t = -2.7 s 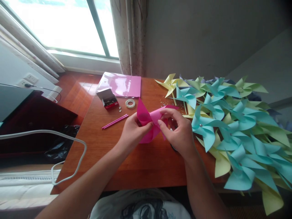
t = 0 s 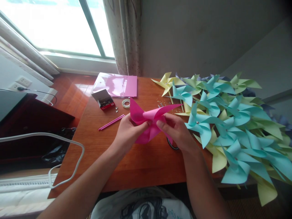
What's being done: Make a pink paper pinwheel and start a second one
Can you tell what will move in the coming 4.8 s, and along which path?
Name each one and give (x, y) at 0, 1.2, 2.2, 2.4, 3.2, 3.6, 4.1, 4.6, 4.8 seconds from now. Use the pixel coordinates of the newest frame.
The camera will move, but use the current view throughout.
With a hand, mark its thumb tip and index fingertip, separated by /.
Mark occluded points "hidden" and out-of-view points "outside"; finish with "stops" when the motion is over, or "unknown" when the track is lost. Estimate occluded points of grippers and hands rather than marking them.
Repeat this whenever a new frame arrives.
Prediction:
pink paper pinwheel: (151, 121) (152, 122) (146, 118) (147, 118) (147, 117) (150, 121) (153, 124) (173, 119) (176, 120)
pink stick: (113, 123) (113, 123) (113, 123) (113, 123) (113, 123) (113, 123) (113, 123) (113, 123) (121, 118)
left hand: (153, 124)/(148, 118) (153, 124)/(153, 120) (151, 122)/(145, 118) (152, 122)/(147, 116) (152, 120)/(147, 116) (155, 124)/(151, 118) (157, 127)/(156, 119) (126, 113)/(125, 113) (123, 116)/(121, 118)
right hand: (158, 119)/(156, 125) (157, 123)/(156, 120) (153, 120)/(153, 121) (153, 119)/(152, 119) (159, 117)/(156, 118) (159, 124)/(161, 114) (157, 126)/(157, 123) (176, 117)/(179, 109) (180, 118)/(183, 109)

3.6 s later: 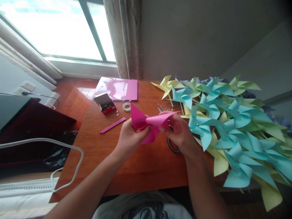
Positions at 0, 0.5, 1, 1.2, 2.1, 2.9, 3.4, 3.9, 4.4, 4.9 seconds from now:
pink paper pinwheel: (151, 124) (153, 127) (172, 122) (175, 123) (176, 136) (157, 141) stops
pink stick: (114, 127) (114, 127) (114, 127) (122, 121) (162, 121) (149, 124) (150, 125) stops
left hand: (155, 127)/(151, 121) (157, 130)/(156, 122) (127, 116)/(126, 116) (124, 120)/(122, 121) (162, 118)/(160, 116) (152, 116)/(153, 117) (154, 118)/(153, 116) (152, 117)/(152, 116) (151, 117)/(152, 118) (153, 119)/(153, 122)
right hand: (159, 127)/(161, 117) (158, 129)/(158, 127) (176, 121)/(178, 113) (180, 121)/(183, 112) (178, 137)/(179, 133) (160, 142)/(158, 139) stops

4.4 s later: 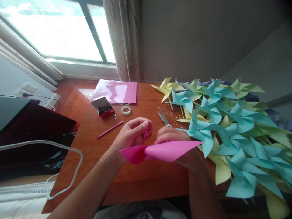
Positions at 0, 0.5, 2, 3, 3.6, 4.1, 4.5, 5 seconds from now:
pink paper pinwheel: (154, 151) (154, 152) (162, 152) (162, 154) stops
pink stick: (146, 134) (147, 136) (155, 137) (154, 137) stops
left hand: (149, 124)/(150, 124) (151, 126)/(151, 128) (159, 138)/(158, 138) (158, 140)/(159, 140) (158, 140)/(157, 140) (158, 141)/(157, 142) stops
right hand: (157, 150)/(155, 150) (158, 150)/(155, 149) (166, 144)/(160, 144) (164, 146)/(159, 145) (164, 146)/(158, 144) (162, 145)/(157, 145) stops

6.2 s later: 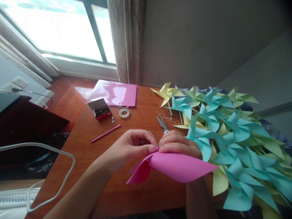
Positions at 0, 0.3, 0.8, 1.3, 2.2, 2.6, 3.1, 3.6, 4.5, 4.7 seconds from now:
pink paper pinwheel: (161, 165) (161, 166) (160, 166) (159, 167) (159, 166) (159, 165) (161, 163) (162, 163) (172, 126) (169, 119)
left hand: (158, 149)/(157, 151) (159, 148)/(157, 151) (160, 148)/(156, 152) (159, 151)/(157, 153) (159, 151)/(158, 153) (159, 150)/(158, 154) (158, 147)/(159, 151) (159, 152)/(158, 150) (155, 147)/(157, 142) (155, 141)/(154, 139)
right hand: (163, 155)/(158, 153) (165, 153)/(159, 153) (163, 154)/(157, 154) (163, 154)/(158, 155) (162, 154)/(158, 155) (163, 154)/(157, 155) (163, 155)/(158, 152) (163, 155)/(159, 152) (178, 126)/(176, 123) (185, 124)/(180, 121)

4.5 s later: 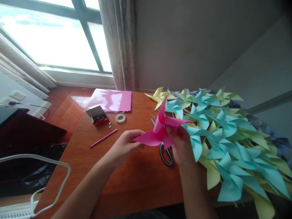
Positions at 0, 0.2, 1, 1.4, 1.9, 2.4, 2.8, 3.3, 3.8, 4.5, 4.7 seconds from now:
pink paper pinwheel: (163, 127) (159, 120) (157, 115) (155, 116) (154, 112) (166, 114) (162, 111) (156, 112) (154, 112) (149, 114) (150, 114)
pink stick: hidden hidden (147, 130) (147, 130) (149, 134) (154, 133) (154, 132) (153, 134) (152, 133) (150, 136) (150, 136)
left hand: (149, 146)/(150, 142) (148, 140)/(148, 139) (149, 134)/(148, 134) (149, 134)/(148, 134) (148, 135)/(149, 137) (149, 133)/(150, 139) (151, 135)/(151, 141) (137, 129)/(137, 118) (142, 136)/(148, 129) (143, 142)/(151, 134) (135, 133)/(141, 125)
right hand: (167, 126)/(166, 123) (173, 124)/(169, 122) (156, 136)/(155, 127) (157, 134)/(151, 135) (151, 135)/(148, 132) (155, 133)/(154, 131) (154, 132)/(153, 130) (150, 136)/(149, 134) (151, 134)/(149, 133) (148, 136)/(145, 134) (148, 137)/(146, 135)

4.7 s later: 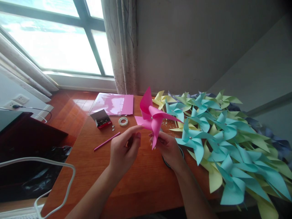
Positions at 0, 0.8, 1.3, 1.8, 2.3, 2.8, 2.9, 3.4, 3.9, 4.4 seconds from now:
pink paper pinwheel: (152, 117) (153, 116) (151, 116) (151, 116) (148, 113) (137, 119) (136, 120) (131, 118) stops
pink stick: (153, 139) (154, 137) (153, 138) (153, 138) (153, 132) (146, 130) (145, 130) stops
left hand: (139, 136)/(144, 128) (143, 137)/(148, 132) (145, 140)/(151, 135) (139, 132)/(139, 121) (149, 137)/(147, 135) (152, 138)/(147, 138) (151, 137)/(145, 138) (146, 134)/(143, 134) (146, 134)/(141, 135) (148, 136)/(142, 136)
right hand: (151, 139)/(149, 138) (152, 138)/(150, 138) (151, 139)/(149, 137) (152, 139)/(149, 137) (151, 139)/(153, 135) (147, 142)/(148, 139) (147, 143)/(147, 139) (149, 140)/(148, 140) (147, 141)/(146, 142) (147, 141)/(146, 144)

